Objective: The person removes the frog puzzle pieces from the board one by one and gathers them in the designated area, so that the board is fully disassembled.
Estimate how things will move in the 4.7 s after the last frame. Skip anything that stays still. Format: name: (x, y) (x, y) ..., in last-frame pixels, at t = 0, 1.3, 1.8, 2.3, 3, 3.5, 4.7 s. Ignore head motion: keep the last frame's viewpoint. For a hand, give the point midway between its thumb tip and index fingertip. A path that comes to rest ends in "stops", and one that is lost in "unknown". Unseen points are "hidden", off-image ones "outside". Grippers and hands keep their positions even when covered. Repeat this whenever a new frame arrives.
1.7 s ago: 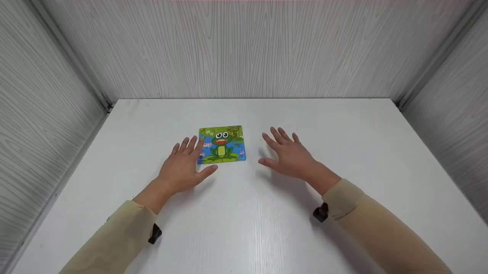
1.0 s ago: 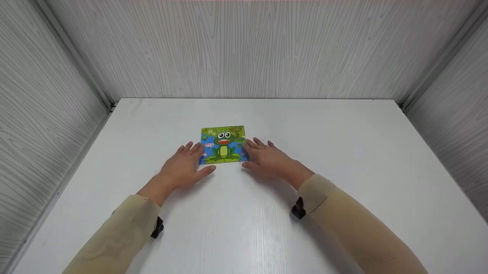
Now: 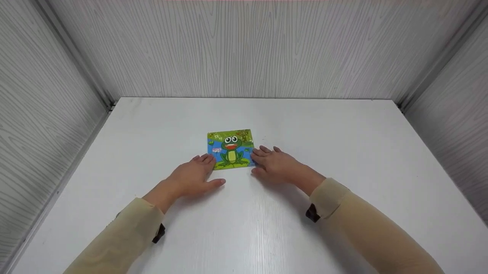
square frog puzzle board: (231, 149) (256, 166) (262, 172) (264, 178) stops
left hand: (217, 166) (239, 184) (243, 192) (245, 199) unknown
right hand: (249, 159) (276, 180) (282, 188) (285, 195) (284, 191) (273, 184) (244, 162)

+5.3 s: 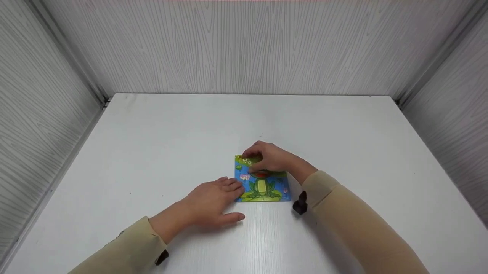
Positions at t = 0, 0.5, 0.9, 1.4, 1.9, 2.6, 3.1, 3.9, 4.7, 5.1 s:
green and blue puzzle piece: (246, 164) (246, 163) (247, 163) (249, 162) (249, 161) (257, 154) (285, 147) (296, 146) stops
right hand: (242, 161) (242, 161) (242, 159) (246, 156) (241, 157) (253, 150) (281, 143) (296, 141) stops

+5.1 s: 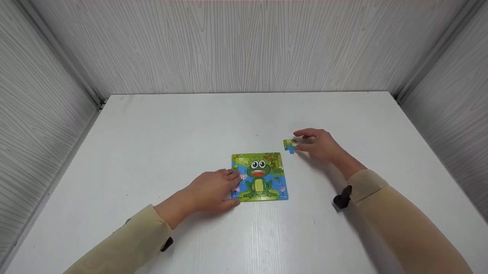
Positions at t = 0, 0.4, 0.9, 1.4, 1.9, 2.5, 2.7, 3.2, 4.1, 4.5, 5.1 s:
left hand: (237, 185) (237, 185) (238, 186) (237, 185) (247, 185) stops
right hand: (292, 138) (279, 136) (258, 145) (253, 155) (253, 155) (252, 157) (251, 157) stops

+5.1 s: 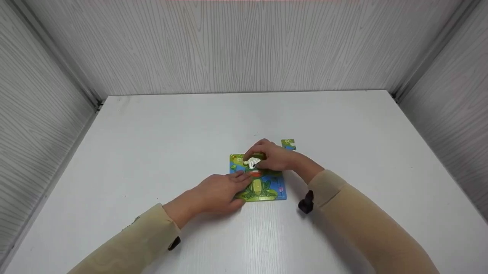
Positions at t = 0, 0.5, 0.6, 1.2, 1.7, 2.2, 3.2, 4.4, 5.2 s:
frog eyes puzzle piece: (254, 162) (255, 162) (256, 162) (256, 161) (275, 147) (303, 139) (308, 142) stops
right hand: (247, 160) (247, 157) (248, 157) (251, 158) (272, 143) (302, 134) (308, 137) (308, 139) (299, 135)

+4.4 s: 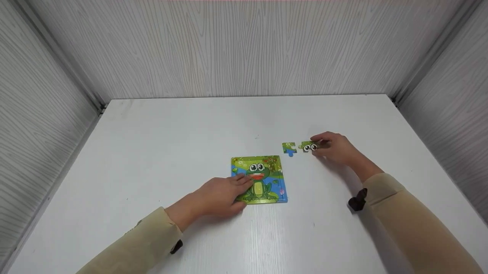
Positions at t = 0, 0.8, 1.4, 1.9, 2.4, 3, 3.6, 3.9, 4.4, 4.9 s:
left hand: (247, 188) (250, 186) (247, 188) (248, 188) (259, 186) unknown
right hand: (309, 142) (300, 139) (269, 150) (263, 159) (264, 161) (263, 161) (264, 164) stops

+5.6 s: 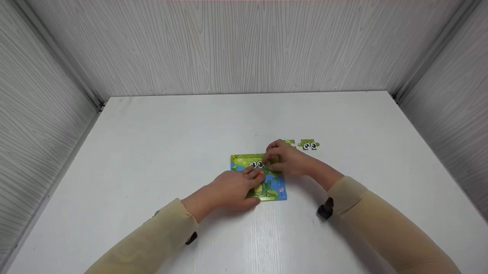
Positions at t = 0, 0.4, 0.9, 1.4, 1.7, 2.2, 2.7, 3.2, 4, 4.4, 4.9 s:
green foliage puzzle piece: (272, 161) (271, 162) (270, 163) (270, 163) (270, 163) (271, 160) (278, 155) (290, 146) (317, 142) (325, 143) (329, 144)
right hand: (263, 163) (263, 161) (266, 158) (267, 156) (268, 157) (270, 154) (277, 148) (289, 142) (315, 137) (325, 136) (329, 137)

